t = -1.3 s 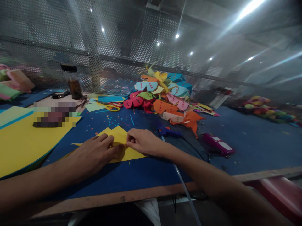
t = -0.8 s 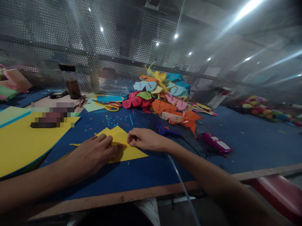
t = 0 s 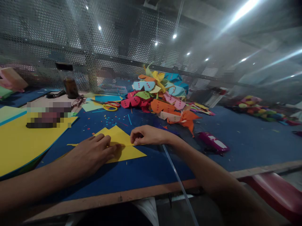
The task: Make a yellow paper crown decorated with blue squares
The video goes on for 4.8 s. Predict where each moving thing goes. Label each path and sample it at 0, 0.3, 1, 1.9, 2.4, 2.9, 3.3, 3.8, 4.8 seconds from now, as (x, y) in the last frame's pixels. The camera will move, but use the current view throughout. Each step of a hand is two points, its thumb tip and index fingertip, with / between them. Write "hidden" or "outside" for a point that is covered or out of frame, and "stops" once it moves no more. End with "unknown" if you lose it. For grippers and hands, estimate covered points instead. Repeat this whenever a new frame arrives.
left hand: (106, 152)/(115, 151) (106, 152)/(116, 150) (106, 151)/(119, 150) (106, 151)/(121, 147) (106, 151)/(119, 148) (112, 154)/(117, 154) (113, 158)/(114, 160) (109, 160)/(114, 158) (103, 161)/(106, 161)
right hand: (135, 144)/(132, 144) (135, 145)/(132, 144) (139, 145)/(135, 144) (144, 145)/(135, 144) (128, 141)/(128, 141) (126, 144)/(125, 144) stops

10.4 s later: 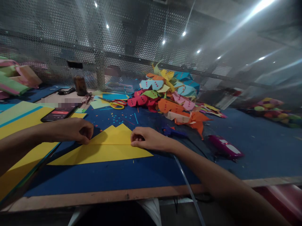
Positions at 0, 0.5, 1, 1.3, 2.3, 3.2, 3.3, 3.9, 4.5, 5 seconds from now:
left hand: (86, 139)/(86, 140) (102, 137)/(101, 139) (108, 140)/(109, 145) (107, 142)/(108, 147) (108, 140)/(108, 144) (106, 139)/(115, 145) (106, 139)/(115, 146) (106, 147)/(113, 147) (103, 145)/(118, 145) (105, 147)/(117, 146)
right hand: (133, 144)/(133, 143) (132, 144)/(133, 143) (132, 144)/(133, 144) (133, 144)/(134, 147) (132, 142)/(133, 143) (132, 142)/(132, 142) (131, 142)/(132, 142) (132, 144)/(132, 142) (133, 145)/(127, 143) (134, 145)/(125, 143)

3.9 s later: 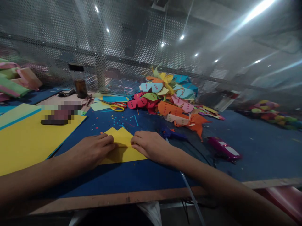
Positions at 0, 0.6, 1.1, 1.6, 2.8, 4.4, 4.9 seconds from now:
left hand: (106, 149)/(113, 150) (104, 148)/(118, 148) (105, 149)/(117, 148) (104, 149)/(119, 148) (104, 148)/(123, 148) (103, 146)/(117, 150) (102, 143)/(104, 151)
right hand: (132, 146)/(132, 144) (133, 147)/(127, 145) (134, 148)/(125, 146) (135, 148)/(125, 146) (140, 145)/(138, 147) (134, 147)/(132, 148) (135, 147)/(133, 148)

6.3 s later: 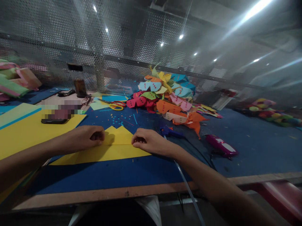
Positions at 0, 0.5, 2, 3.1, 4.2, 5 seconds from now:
left hand: (102, 142)/(102, 142) (95, 142)/(98, 143) (110, 142)/(111, 146) (110, 143)/(112, 148) (110, 141)/(110, 146) (107, 141)/(116, 147)

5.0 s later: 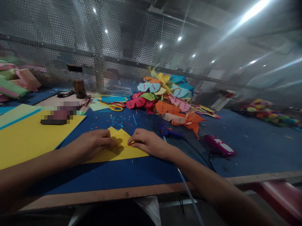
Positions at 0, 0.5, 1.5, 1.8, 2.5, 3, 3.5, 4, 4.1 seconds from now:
left hand: (107, 142)/(115, 148) (107, 145)/(116, 150) (107, 148)/(118, 150) (107, 147)/(119, 150) (107, 148)/(123, 148) stops
right hand: (132, 144)/(128, 145) (131, 145)/(127, 146) (131, 146)/(125, 147) (130, 144)/(128, 144) (139, 143)/(135, 145) (143, 144)/(138, 144) (147, 144)/(142, 145) (152, 143)/(145, 145) (154, 143)/(145, 144)

